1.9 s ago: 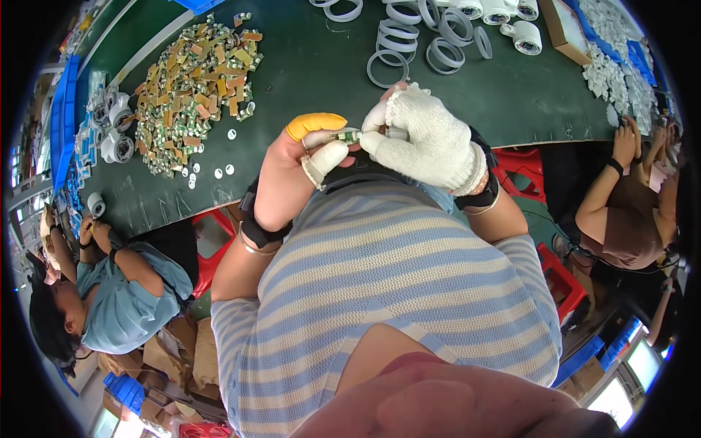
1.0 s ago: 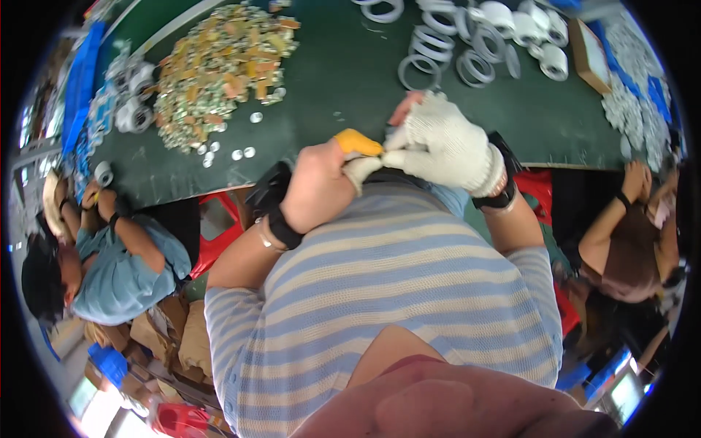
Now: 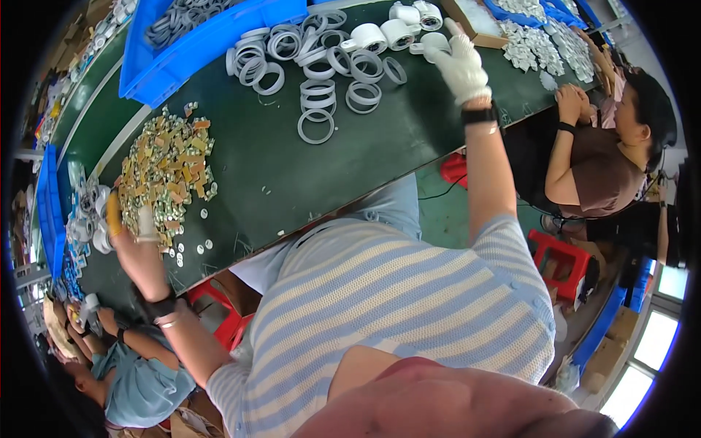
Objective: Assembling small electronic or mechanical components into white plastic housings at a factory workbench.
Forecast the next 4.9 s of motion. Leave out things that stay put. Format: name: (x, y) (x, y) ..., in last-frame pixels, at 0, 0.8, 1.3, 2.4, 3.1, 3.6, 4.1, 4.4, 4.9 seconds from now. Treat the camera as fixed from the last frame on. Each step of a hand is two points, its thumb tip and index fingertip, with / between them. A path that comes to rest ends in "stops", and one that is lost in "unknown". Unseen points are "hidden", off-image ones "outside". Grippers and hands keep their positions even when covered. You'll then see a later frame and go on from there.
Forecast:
white plastic housing: (435, 46) (428, 56) (268, 195) (282, 215) (258, 184) (266, 184) (269, 186) (281, 197) (319, 168)
gray plastic ring: (315, 126) (315, 126) (321, 126) (294, 189) (274, 199) (277, 201) (279, 198) (297, 199) (340, 165)
left hand: (146, 210)/(118, 195) (285, 210)/(266, 181) (278, 211)/(256, 175) (295, 239)/(284, 200) (280, 220)/(246, 161) (301, 223)/(247, 163) (303, 224)/(253, 164) (316, 225)/(281, 171) (249, 208)/(229, 183)
right hand: (427, 46)/(448, 21) (422, 44)/(424, 52) (315, 152)/(314, 136) (329, 200)/(306, 194) (299, 196)/(287, 178) (302, 203)/(285, 181) (301, 194)/(287, 177) (297, 194)/(282, 158) (313, 149)/(325, 144)

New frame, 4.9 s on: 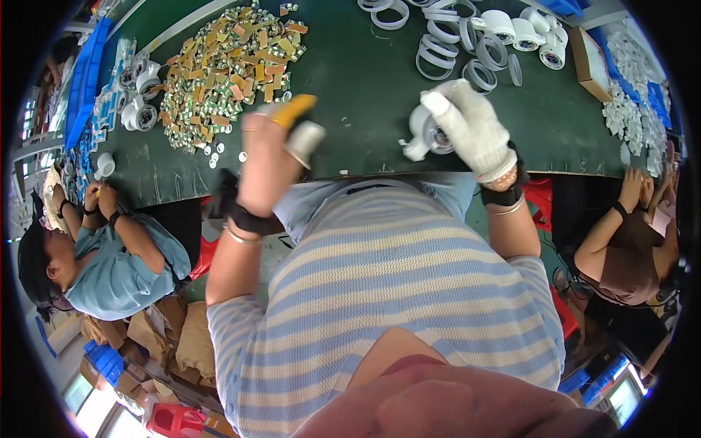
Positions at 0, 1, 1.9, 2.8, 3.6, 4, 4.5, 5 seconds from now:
white plastic housing: (432, 129) (413, 152) (399, 140) (378, 143) (140, 117) (132, 156) stops
white plastic housing: (553, 55) (553, 55) (553, 55) (553, 55) (553, 55) (552, 55) (373, 142) (296, 139)
small green circuit board: hidden (376, 140) (384, 154) (376, 160) hidden hidden hidden hidden
left hand: (318, 134)/(309, 99) (365, 147)/(369, 127) (378, 166)/(376, 149) (373, 171)/(374, 157) (164, 127)/(137, 113) (345, 130)/(328, 82) (380, 175)/(366, 107) (284, 152)/(283, 115)
right hand: (424, 105)/(431, 106) (407, 150)/(405, 143) (403, 162)/(406, 153) (389, 172)/(391, 160) (516, 50)/(524, 41) (554, 52)/(562, 60) (418, 93)/(443, 57) (500, 55)/(506, 48)

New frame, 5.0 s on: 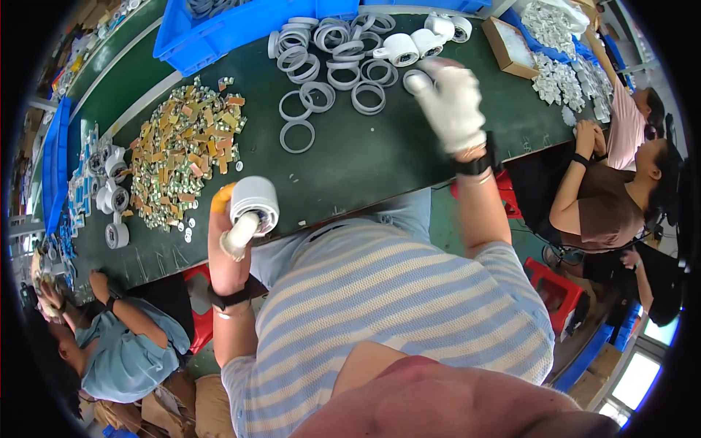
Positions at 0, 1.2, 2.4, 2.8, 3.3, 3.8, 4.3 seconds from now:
white plastic housing: (254, 204) (260, 203) (294, 184) (299, 183) (294, 164) (302, 161) (301, 166)
gray plastic ring: (297, 136) hidden (326, 160) (322, 150) (320, 175) (307, 182) (307, 181)
left hand: (246, 216)/(239, 184) (265, 213)/(245, 179) (288, 210)/(301, 172) (301, 201)/(308, 160) (267, 167)/(284, 141) (326, 213)/(278, 141) (330, 208)/(274, 141)
right hand: (414, 79)/(419, 70) (348, 142)/(342, 135) (349, 185)/(338, 169) (346, 179)/(332, 163) (350, 168)/(339, 173) (339, 190)/(336, 169) (336, 190)/(335, 172)

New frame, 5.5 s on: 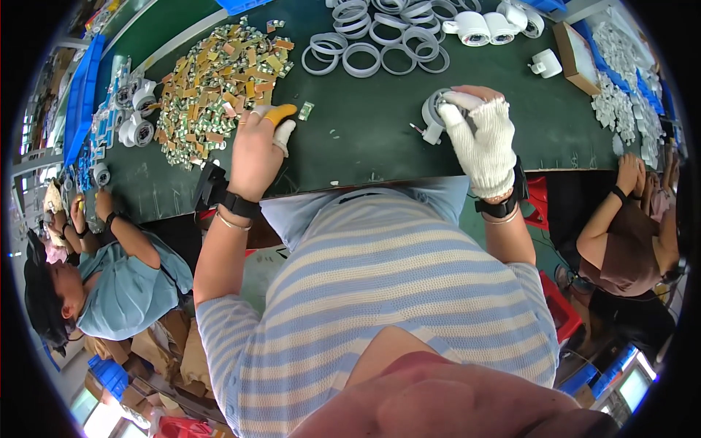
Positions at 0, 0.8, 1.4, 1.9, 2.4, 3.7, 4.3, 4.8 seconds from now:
white plastic housing: (442, 112) (393, 150) (391, 144) (383, 144) (333, 142) hidden hidden hidden
white plastic housing: (545, 64) (545, 64) (545, 64) (545, 64) (545, 64) (336, 138) (346, 124) (348, 130)
gray plastic ring: (440, 107) (392, 164) hidden hidden hidden hidden hidden hidden
small green circuit board: hidden (363, 133) (368, 157) (371, 161) (285, 118) hidden hidden hidden
left hand: (296, 130)/(289, 116) (352, 146)/(349, 125) (369, 167)/(365, 149) (369, 171)/(364, 157) (273, 140)/(267, 122) (332, 142)/(335, 112) (352, 176)/(329, 98) (370, 186)/(325, 99)
right hand: (445, 112)/(449, 100) (411, 134)/(412, 127) (389, 161)/(391, 155) (387, 169)/(386, 154) (393, 151)/(388, 120) (399, 62)/(412, 45) (399, 145)/(380, 131) (396, 152)/(376, 136)

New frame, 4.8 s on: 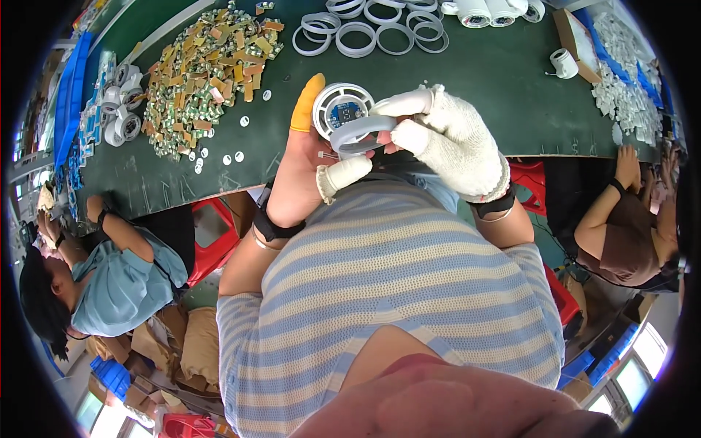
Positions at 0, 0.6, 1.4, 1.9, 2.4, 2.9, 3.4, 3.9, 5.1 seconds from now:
white plastic housing: (343, 112) (375, 131) (435, 84) (413, 103) (404, 127) (386, 132) (392, 140) (379, 134) (125, 149)
gray plastic ring: (363, 135) (382, 138) (427, 80) (400, 121) hidden hidden hidden hidden hidden
small green circuit board: hidden hidden hidden (329, 96) (366, 133) (370, 135) (373, 143) (370, 148) hidden
left hand: (368, 170)/(319, 79) (388, 177)/(378, 107) (251, 78)/(244, 68) (318, 95)/(318, 74) (359, 145)/(360, 123) (361, 151)/(361, 128) (365, 156)/(369, 137) (362, 161)/(360, 145) (254, 115)/(224, 76)
right hand: (396, 133)/(375, 116) (364, 148)/(363, 92) (416, 109)/(421, 97) (416, 107)/(416, 100) (390, 138)/(393, 131) (388, 144)/(391, 133) (390, 148)/(395, 142) (384, 157)/(385, 140) (549, 46)/(550, 49)

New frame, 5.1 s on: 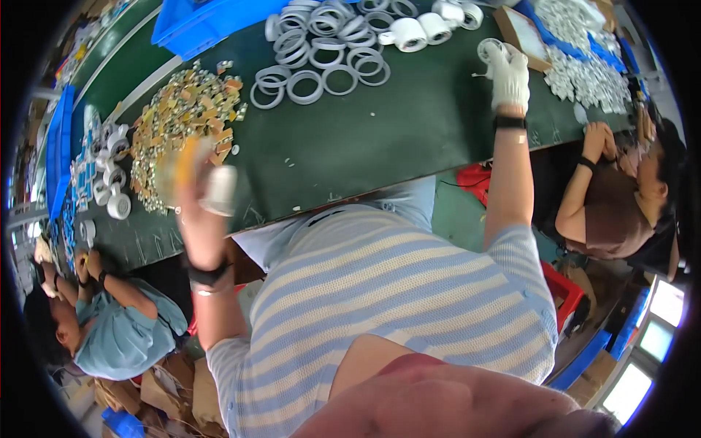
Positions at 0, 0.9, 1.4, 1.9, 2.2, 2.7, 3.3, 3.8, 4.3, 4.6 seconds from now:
white plastic housing: (492, 54) (271, 185) (274, 172) (281, 151) (281, 153) (285, 157) (305, 181) (357, 129) (363, 128) (338, 157)
gray plastic ring: (340, 80) (328, 143) (303, 151) (295, 163) (294, 166) (293, 172) (311, 192) (357, 126) (362, 124) (335, 169)
small green circuit board: hidden hidden hidden hidden hidden hidden hidden hidden (241, 166) (307, 163)
left hand: (224, 173)/(195, 141) (292, 204)/(278, 151) (296, 190)/(295, 157) (293, 190)/(273, 127) (313, 199)/(272, 128) (317, 203)/(273, 131) (336, 209)/(313, 152) (214, 169)/(205, 172) (249, 170)/(247, 156) (303, 174)/(299, 155)
right hand: (484, 47)/(488, 49) (362, 154)/(353, 149) (343, 173)/(324, 152) (330, 160)/(322, 157) (331, 161)/(319, 155) (328, 164)/(315, 156) (304, 174)/(304, 142) (451, 58)/(430, 73) (365, 170)/(361, 160) (353, 158)/(351, 152)

